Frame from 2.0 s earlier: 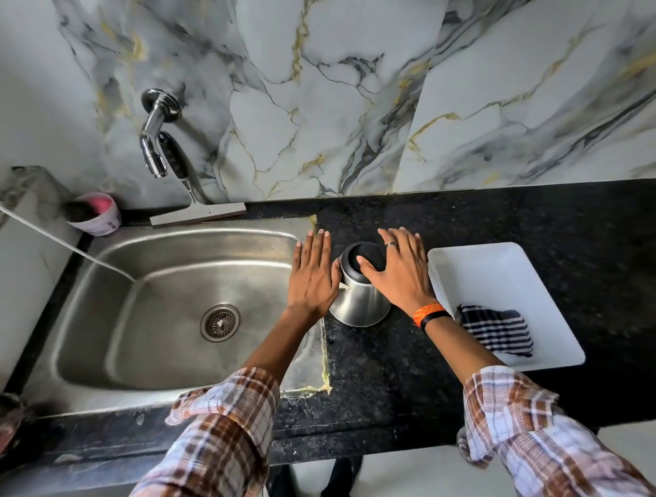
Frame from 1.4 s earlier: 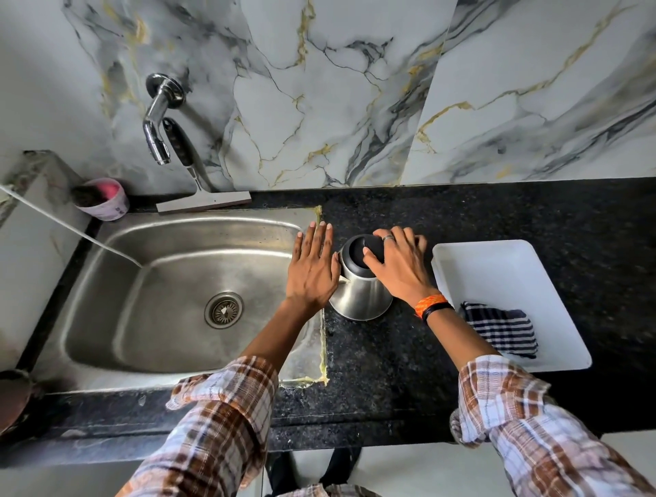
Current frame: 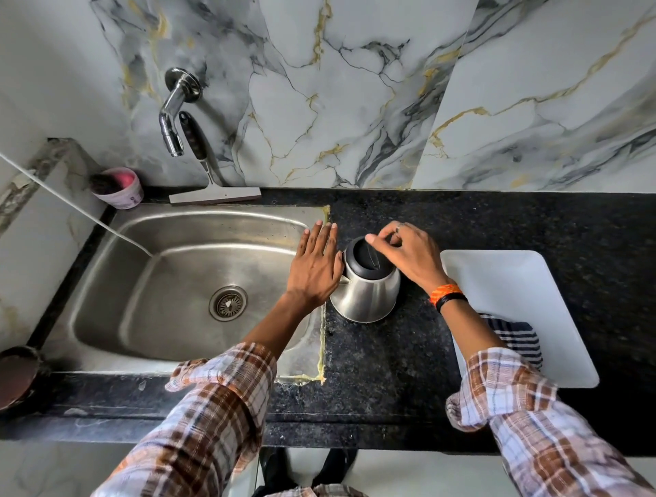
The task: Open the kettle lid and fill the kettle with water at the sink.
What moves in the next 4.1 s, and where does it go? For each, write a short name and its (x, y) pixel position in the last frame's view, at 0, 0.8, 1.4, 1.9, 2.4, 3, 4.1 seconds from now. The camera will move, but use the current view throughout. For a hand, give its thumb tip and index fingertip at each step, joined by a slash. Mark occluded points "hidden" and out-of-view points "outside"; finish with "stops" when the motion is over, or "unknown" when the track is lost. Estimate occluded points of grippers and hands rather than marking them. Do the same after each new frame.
right hand: (370, 238)/(383, 244) (407, 230)/(401, 249) (407, 231)/(397, 245) (396, 231)/(382, 246) (407, 221)/(392, 219) (404, 217)/(383, 218) (383, 257)/(402, 261)

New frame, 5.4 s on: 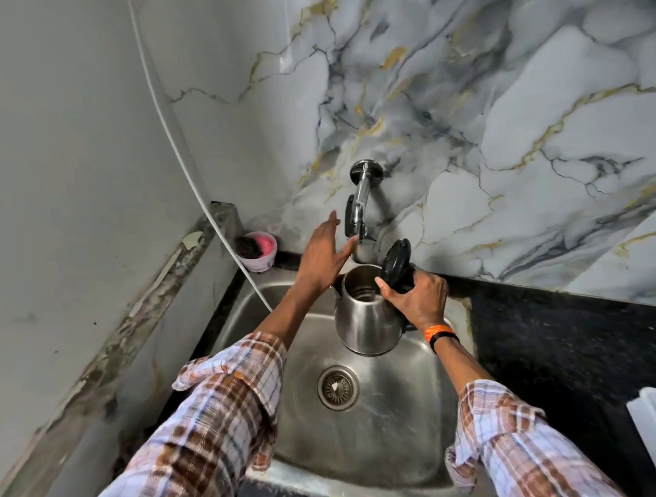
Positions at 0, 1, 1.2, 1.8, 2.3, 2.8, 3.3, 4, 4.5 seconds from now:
stainless steel kettle with black lid: (367, 310) (359, 286) (357, 288) (358, 289) (358, 292) (359, 291) (360, 294) (360, 291) (377, 304)
left hand: (357, 237)/(332, 211) (367, 235)/(360, 233) stops
right hand: (378, 277)/(402, 281) (374, 252)/(396, 264) (371, 254)/(393, 266) (374, 253)/(393, 266) (374, 256)/(394, 268) (374, 255)/(394, 266) (373, 258)/(392, 271) (376, 254)/(393, 268) (394, 266)/(410, 280)

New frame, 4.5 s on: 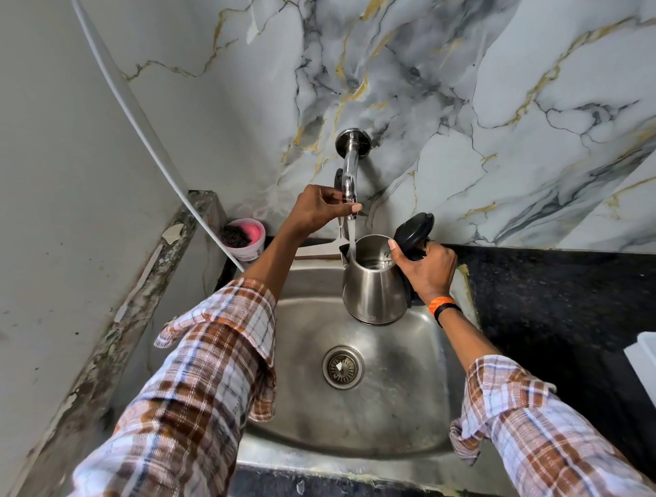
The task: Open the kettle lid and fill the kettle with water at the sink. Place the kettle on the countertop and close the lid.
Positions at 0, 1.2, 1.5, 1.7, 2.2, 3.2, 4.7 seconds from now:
stainless steel kettle with black lid: (376, 280) (408, 306) (447, 317) (494, 325) (565, 349) (574, 357) (578, 352)
left hand: (361, 209)/(348, 211) (372, 275)/(370, 266) (437, 348)/(419, 282) (488, 360)/(463, 288) (590, 383)/(537, 312) (599, 390)/(546, 318) (611, 400)/(544, 319)
right hand: (391, 239)/(407, 252) (437, 265)/(449, 278) (487, 278)/(498, 290) (545, 289)/(551, 301) (621, 317)/(618, 324) (585, 351)/(578, 300) (640, 356)/(648, 328)

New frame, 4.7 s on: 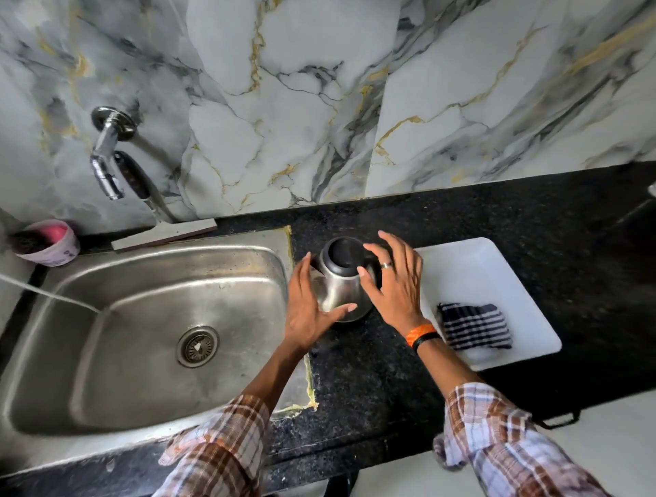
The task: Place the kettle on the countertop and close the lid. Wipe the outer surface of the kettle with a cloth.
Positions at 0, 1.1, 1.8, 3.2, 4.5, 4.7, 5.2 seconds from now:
stainless steel kettle with black lid: (344, 280) (344, 280) (344, 280) (344, 274) (334, 268) (333, 273) (334, 266)
dark and white checked cloth: (475, 326) (466, 332) (352, 325) (314, 277) (313, 280) (309, 255) (330, 285)
left hand: (353, 306)/(307, 256) (445, 318)/(447, 305) (324, 311)/(319, 299) (319, 275)/(300, 270) (329, 282)/(304, 276) (299, 261)/(304, 249) (361, 297)/(327, 284)
right hand: (364, 267)/(369, 244) (469, 334)/(478, 310) (343, 315)/(346, 304) (367, 238)/(372, 252) (332, 253)/(338, 226) (333, 253)/(340, 228) (336, 247)/(339, 225)

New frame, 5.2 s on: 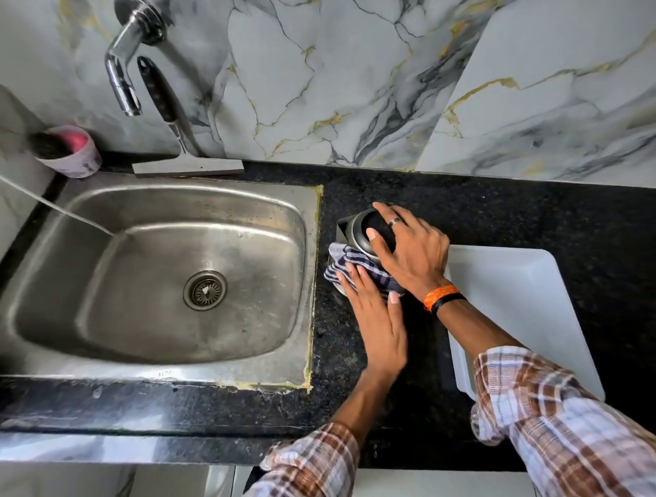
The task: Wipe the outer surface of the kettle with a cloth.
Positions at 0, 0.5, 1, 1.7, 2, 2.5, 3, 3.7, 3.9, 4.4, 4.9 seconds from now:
stainless steel kettle with black lid: (367, 250) (364, 258) (370, 258) (370, 256) (370, 256) (370, 256) (361, 270) (388, 270) (385, 272) (368, 285) (360, 280)
dark and white checked cloth: (356, 266) (330, 274) (346, 268) (340, 277) (318, 264) (362, 234) (394, 281) (408, 271) (402, 276) (398, 248) (379, 282)
left hand: (389, 291)/(353, 267) (357, 285)/(328, 270) (371, 285)/(335, 267) (346, 288)/(321, 266) (320, 272)/(305, 248) (358, 278)/(356, 237) (400, 243)/(419, 215) (398, 250)/(414, 224) (399, 251)/(410, 225) (387, 264)/(392, 221) (381, 264)/(395, 232)
right hand: (374, 227)/(383, 201) (374, 227)/(382, 202) (374, 227)/(382, 201) (382, 248)/(388, 210) (369, 286)/(386, 260) (367, 261)/(380, 242) (401, 289)/(412, 273) (398, 280)/(416, 272) (393, 282)/(413, 272) (395, 253)/(394, 233) (376, 288)/(402, 269)

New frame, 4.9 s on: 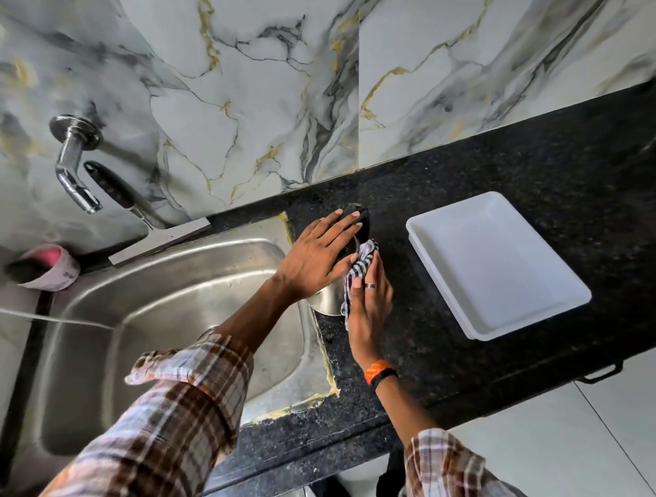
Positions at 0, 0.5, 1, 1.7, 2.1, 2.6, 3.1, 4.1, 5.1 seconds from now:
stainless steel kettle with black lid: (336, 272) (339, 270) (325, 270) (325, 270) (326, 272) (319, 270) (317, 270) (336, 265) (336, 265)
dark and white checked cloth: (359, 271) (365, 266) (362, 300) (303, 322) (295, 258) (302, 241) (313, 238) (313, 294) (364, 318)
left hand: (353, 254)/(355, 223) (354, 251)/(354, 223) (330, 288)/(332, 256) (313, 331)/(282, 316) (293, 267)/(294, 249) (282, 245)/(303, 238) (291, 235)/(319, 238) (304, 283)/(296, 275) (341, 320)/(328, 310)
right hand: (357, 276)/(374, 252) (366, 271)/(376, 251) (358, 287)/(381, 267) (329, 237)/(321, 217) (323, 233)/(314, 227) (320, 245)/(315, 227) (320, 242)/(310, 214) (322, 238)/(316, 201) (367, 296)/(360, 285)

